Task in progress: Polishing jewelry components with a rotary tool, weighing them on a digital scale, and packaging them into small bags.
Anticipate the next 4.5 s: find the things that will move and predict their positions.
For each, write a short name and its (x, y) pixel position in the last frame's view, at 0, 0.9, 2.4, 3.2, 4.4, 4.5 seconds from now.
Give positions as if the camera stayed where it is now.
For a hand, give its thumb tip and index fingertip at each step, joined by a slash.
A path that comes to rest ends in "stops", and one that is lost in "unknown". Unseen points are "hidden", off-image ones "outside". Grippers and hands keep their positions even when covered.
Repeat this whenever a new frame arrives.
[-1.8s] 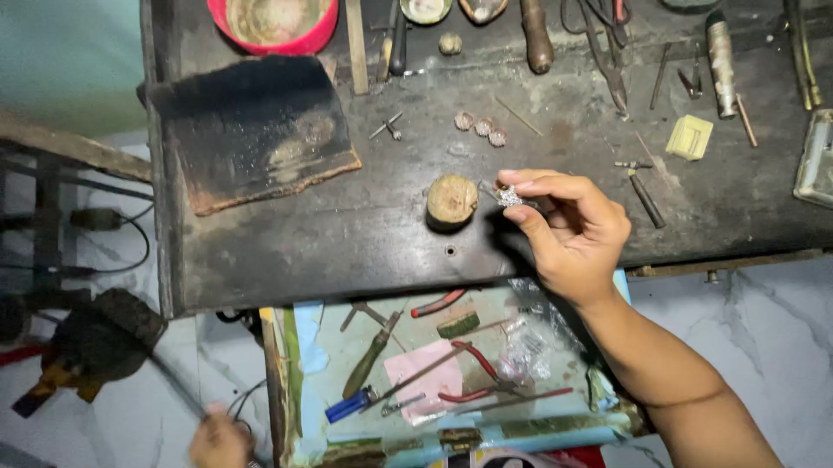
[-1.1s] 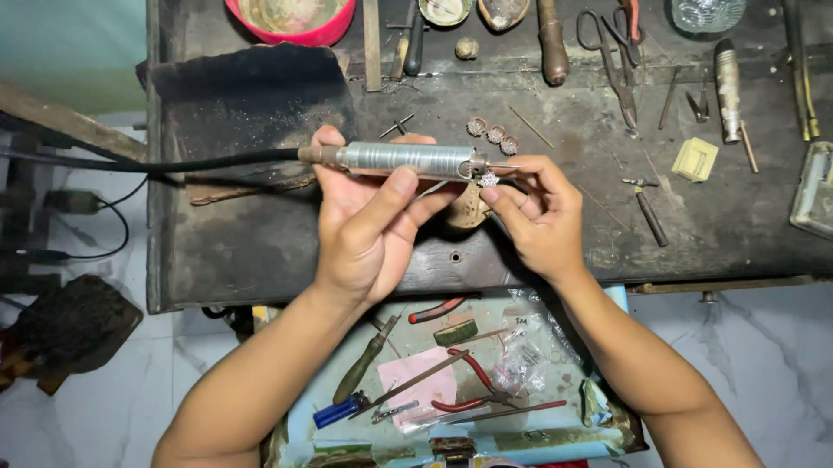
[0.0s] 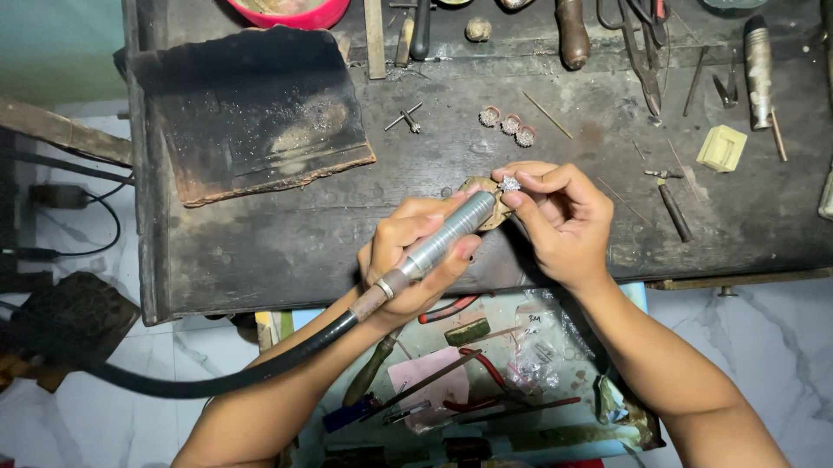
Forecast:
left hand: (475, 245)/(443, 226) (488, 248)/(453, 233) (494, 239)/(452, 228) (487, 248)/(448, 234) (491, 244)/(451, 228) (495, 244)/(452, 231)

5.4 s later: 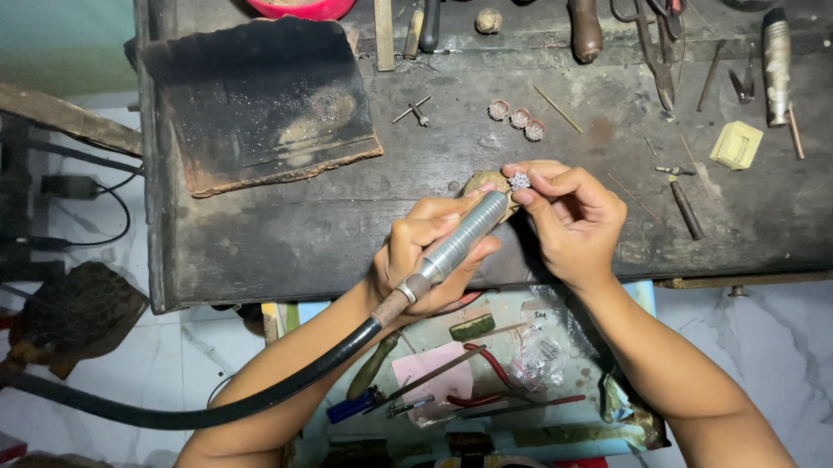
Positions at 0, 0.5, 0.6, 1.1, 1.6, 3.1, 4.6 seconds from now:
silver rotary tool handpiece: (457, 242) (465, 232) (474, 225) (456, 230) (434, 238) (454, 237) (171, 342)
silver flower-shaped jewelry piece: (519, 181) (517, 181) (519, 179) (516, 180) (519, 179) (517, 177) (548, 190)
left hand: (496, 240)/(457, 225) (504, 231)/(463, 214) (504, 224)/(465, 206) (508, 228)/(459, 214) (489, 232)/(446, 216) (493, 236)/(453, 222) (167, 353)/(155, 335)
right hand: (515, 190)/(530, 190) (511, 187)/(532, 201) (510, 184)/(531, 202) (511, 184)/(533, 204) (519, 189)/(532, 189) (513, 185)/(529, 196) (553, 196)/(582, 171)

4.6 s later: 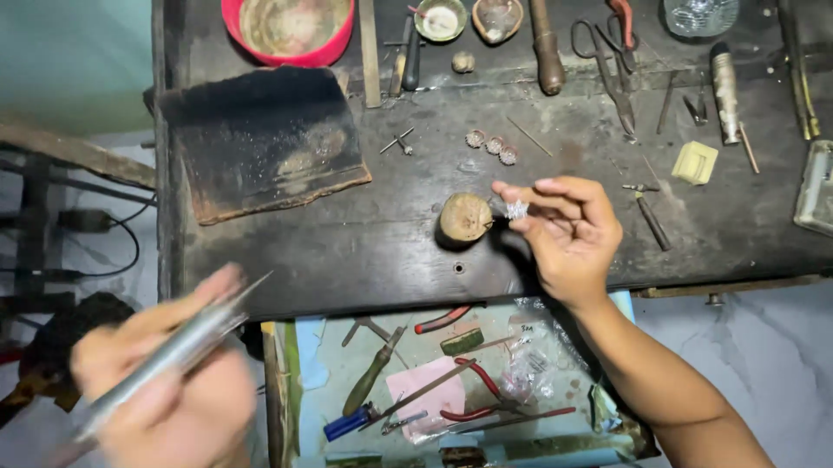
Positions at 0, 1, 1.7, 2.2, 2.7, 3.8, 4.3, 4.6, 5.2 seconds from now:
silver flower-shaped jewelry piece: (515, 209) (559, 166) (530, 178) stops
silver flower-shaped jewelry piece: hidden (538, 225) (547, 207) (549, 193) stops
small brown teardrop-shaped dish: (497, 18) (497, 18) (497, 18) (497, 18) (497, 18) (491, 19) (499, 25) (491, 98) (460, 287)
left hand: (172, 364)/(161, 347) (118, 397)/(91, 405) (411, 284)/(412, 275) (409, 279)/(410, 270) (411, 282)/(409, 275) (408, 285)/(404, 279) (409, 284)/(406, 278) (405, 272)/(387, 227) (423, 303)/(412, 251)
right hand: (520, 215)/(543, 192) (559, 176)/(566, 158) (549, 217)/(550, 190) (581, 186)/(588, 165) (572, 149)/(594, 160) (486, 60)/outside (498, 72)/outside (489, 152)/(520, 32) (471, 326)/(488, 227)

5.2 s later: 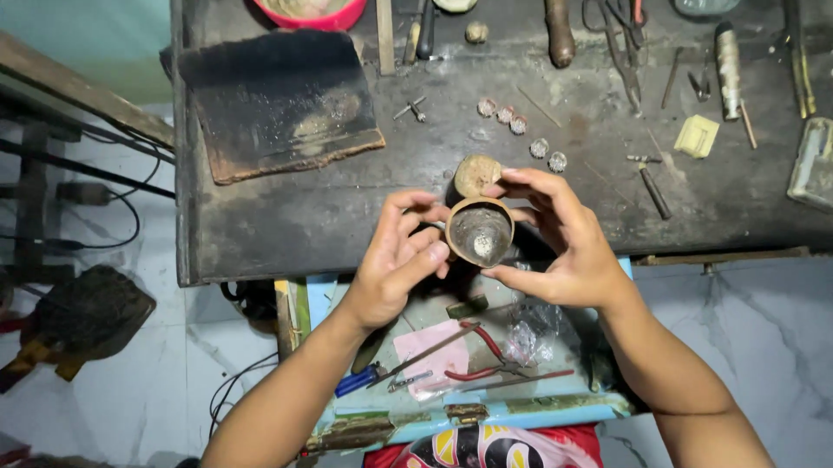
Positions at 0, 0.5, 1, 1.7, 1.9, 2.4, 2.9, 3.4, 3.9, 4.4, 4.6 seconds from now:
small brown teardrop-shaped dish: (480, 233) (460, 229) (397, 182) (386, 175) (387, 176) (393, 177) (391, 180) (392, 178) (391, 179) (398, 196) (394, 197)
small clear zip bag: (527, 337) (527, 337) (527, 337) (527, 337) (527, 337) (527, 337) (527, 337) (527, 337) (533, 339) (564, 280) (570, 282)
left hand: (442, 251)/(431, 204) (438, 245)/(434, 204) (383, 205)/(363, 160) (375, 195)/(357, 155) (376, 194)/(359, 156) (382, 197)/(365, 155) (377, 198)/(360, 157) (383, 197)/(365, 157) (382, 198)/(363, 158) (392, 205)/(378, 172) (384, 206)/(375, 174)
right hand: (488, 273)/(508, 177) (505, 275)/(565, 176) (588, 319)/(596, 301) (538, 343)/(532, 309) (541, 316)/(539, 299) (567, 276)/(569, 271) (562, 297)/(578, 263) (572, 313)/(588, 276) (535, 332)/(536, 329) (587, 301)/(595, 271) (595, 296)/(606, 266)

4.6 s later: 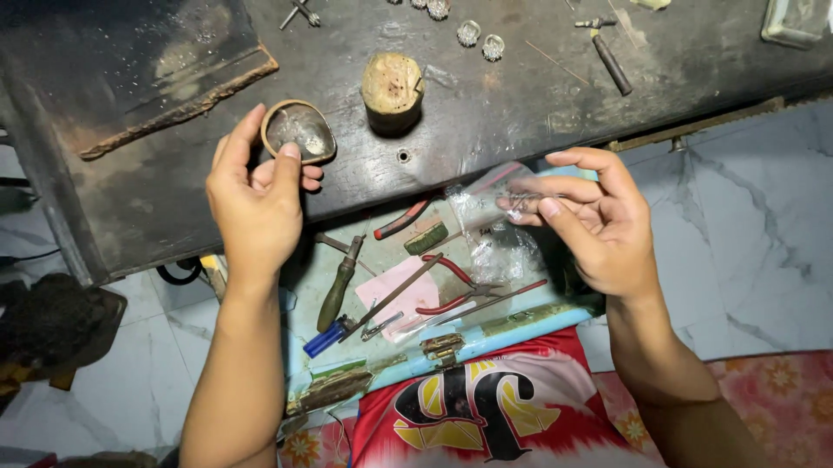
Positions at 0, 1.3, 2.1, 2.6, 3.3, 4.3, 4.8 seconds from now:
small clear zip bag: (501, 195) (504, 212) (556, 179) (514, 203) (442, 215) (401, 180) (419, 174)
left hand: (288, 146)/(265, 108) (351, 188)/(338, 162) (174, 166)/(152, 151) (449, 238)/(455, 230) (423, 218)/(431, 217) (311, 173)/(265, 106) (313, 172)/(277, 112)
right hand: (546, 204)/(554, 165) (506, 223)/(504, 188) (550, 199)/(560, 161) (507, 230)/(510, 181) (468, 234)/(473, 171) (416, 190)/(407, 172) (421, 177)/(413, 140)

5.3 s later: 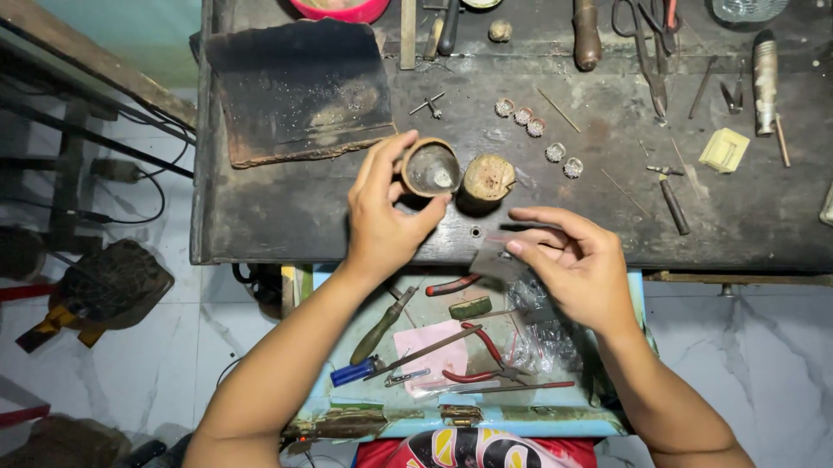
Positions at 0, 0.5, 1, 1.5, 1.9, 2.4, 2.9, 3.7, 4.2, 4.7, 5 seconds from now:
small brown teardrop-shaped dish: (429, 168) (429, 166) (430, 169) (437, 204) (425, 198) (415, 188) (396, 182) stops
small clear zip bag: (501, 256) (507, 255) (497, 267) (498, 262) hidden hidden hidden hidden hidden (577, 256) (537, 270)
pocket digital scale: (828, 205) (828, 205) (828, 205) (828, 205) (828, 205) outside outside (588, 238) (523, 246) (517, 228) (517, 222)
left hand: (445, 196)/(412, 135) (447, 191)/(409, 138) (451, 192)/(411, 141) (460, 235)/(422, 177) (446, 230)/(405, 173) (434, 217)/(392, 162) (415, 201)/(384, 154) (459, 226)/(401, 165) (530, 295)/(499, 230) (525, 262)/(491, 216) (513, 278)/(515, 235)
right hand: (512, 247)/(517, 217) (507, 239)/(509, 228) (494, 251)/(520, 237) (498, 241)/(509, 213) (701, 198)/(674, 184) outside outside (629, 232)/(586, 203) (557, 246)/(541, 216) (583, 238)/(597, 223) (551, 249)/(567, 234)

